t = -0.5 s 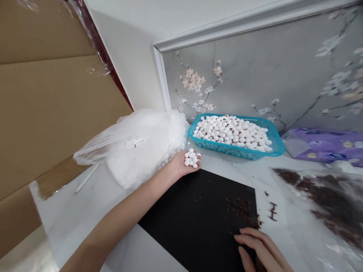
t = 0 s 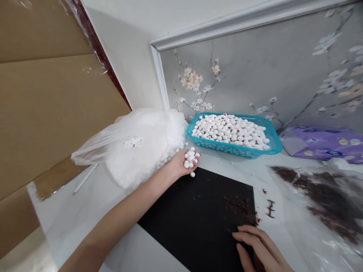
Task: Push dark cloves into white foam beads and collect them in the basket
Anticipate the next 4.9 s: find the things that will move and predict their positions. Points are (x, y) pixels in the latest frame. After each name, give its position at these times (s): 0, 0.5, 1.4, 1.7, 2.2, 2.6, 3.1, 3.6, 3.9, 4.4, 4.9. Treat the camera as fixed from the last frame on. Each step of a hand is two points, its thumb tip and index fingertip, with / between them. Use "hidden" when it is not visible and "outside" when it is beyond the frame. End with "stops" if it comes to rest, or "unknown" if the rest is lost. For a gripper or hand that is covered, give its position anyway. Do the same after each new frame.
handful of white foam beads: (191, 158) (203, 161) hidden hidden hidden hidden hidden hidden hidden hidden hidden
white foam bead: hidden hidden (166, 205) (171, 199) (203, 207) (203, 207) (202, 207) (203, 207) (204, 208) (205, 201) (205, 201)
left hand: (192, 152)/(194, 149) (208, 158)/(206, 161) (175, 210)/(185, 189) (178, 198)/(181, 196) (203, 211)/(207, 203) (204, 211)/(210, 195) (204, 211)/(210, 193) (205, 211)/(212, 191) (205, 211)/(211, 198) (205, 203)/(210, 202) (204, 203)/(208, 199)

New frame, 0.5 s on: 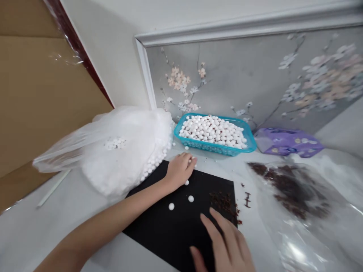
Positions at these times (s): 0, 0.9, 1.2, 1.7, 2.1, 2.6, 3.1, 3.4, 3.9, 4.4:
white foam bead: hidden (155, 210) (160, 202) (192, 206) (193, 207) (192, 207) (193, 207) (193, 208) (194, 201) (194, 200)
left hand: (196, 158)/(194, 161) (164, 213)/(174, 191) (167, 200)/(171, 198) (192, 210)/(196, 203) (193, 210)/(198, 195) (193, 211)/(199, 192) (194, 211)/(200, 190) (194, 210)/(199, 197) (194, 203)/(199, 201) (193, 203)/(197, 199)
right hand: (200, 236)/(201, 216) (220, 192)/(216, 191) (224, 222)/(220, 218) (204, 213)/(204, 217) (200, 210)/(196, 216) (196, 208)/(197, 214) (197, 210)/(201, 214) (197, 211)/(203, 210) (240, 237)/(233, 229) (238, 235)/(232, 234)

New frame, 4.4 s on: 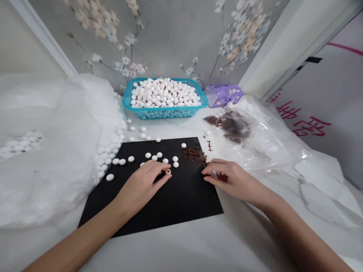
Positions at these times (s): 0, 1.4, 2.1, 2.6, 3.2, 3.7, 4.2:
white foam bead: (168, 172) (165, 170) (173, 165) (173, 165) (174, 166) (180, 152) (170, 168)
left hand: (168, 175)/(170, 170) (164, 172)/(169, 168) (173, 167)/(174, 166) (173, 167)/(173, 167) (174, 167)/(173, 166) (169, 165)/(171, 166) (161, 163)/(163, 159)
right hand: (208, 177)/(204, 180) (183, 162)/(177, 163) (183, 165)/(177, 165) (182, 169)/(176, 170) (185, 174)/(178, 175) (189, 152)/(183, 153) (186, 150)/(180, 149)

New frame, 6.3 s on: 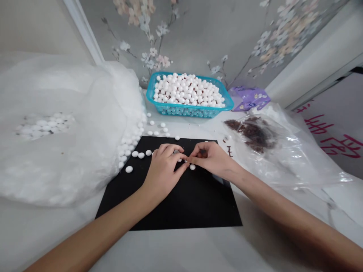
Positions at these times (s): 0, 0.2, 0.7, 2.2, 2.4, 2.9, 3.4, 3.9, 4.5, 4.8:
white foam bead: (187, 161) (186, 161) (188, 159) (190, 172) stops
left hand: (186, 162)/(186, 162) (186, 163)/(187, 161) (185, 160)/(188, 155) (180, 159)/(180, 156) (181, 158)/(180, 157) (180, 159)/(179, 158) (178, 158)/(180, 152) (178, 159)/(184, 156) (184, 163)/(182, 157) (189, 164)/(186, 156)
right hand: (187, 160)/(192, 162) (187, 160)/(192, 162) (208, 157)/(203, 158) (184, 155)/(185, 159) (183, 154)/(185, 158) (181, 157)/(186, 155) (208, 153)/(207, 152) (198, 146)/(196, 148) (193, 146)/(192, 147) (197, 145)/(196, 146)

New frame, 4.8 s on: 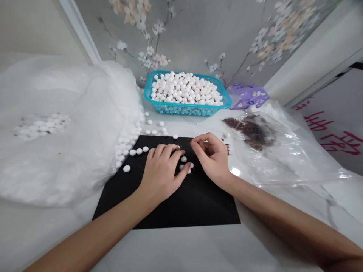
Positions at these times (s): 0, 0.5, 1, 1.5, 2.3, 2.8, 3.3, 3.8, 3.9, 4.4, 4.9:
white foam bead: (184, 159) (178, 157) (178, 156) (178, 155) (177, 157) (177, 156) (182, 150) (196, 153) stops
left hand: (186, 163)/(184, 155) (178, 157)/(178, 155) (178, 157)/(178, 155) (177, 156)/(178, 155) (177, 158)/(177, 157) (172, 157)/(177, 155) (174, 159)/(176, 156) (176, 158)/(177, 156) (175, 158)/(177, 156) (174, 160)/(177, 157) (176, 161)/(177, 157)
right hand: (194, 143)/(194, 144) (186, 151)/(183, 152) (186, 151)/(181, 152) (184, 154)/(180, 155) (191, 162)/(182, 163) (190, 160)/(178, 160) (191, 147)/(191, 147) (213, 149)/(209, 150) (213, 149)/(209, 151) (213, 149)/(207, 151) (205, 142)/(204, 145)

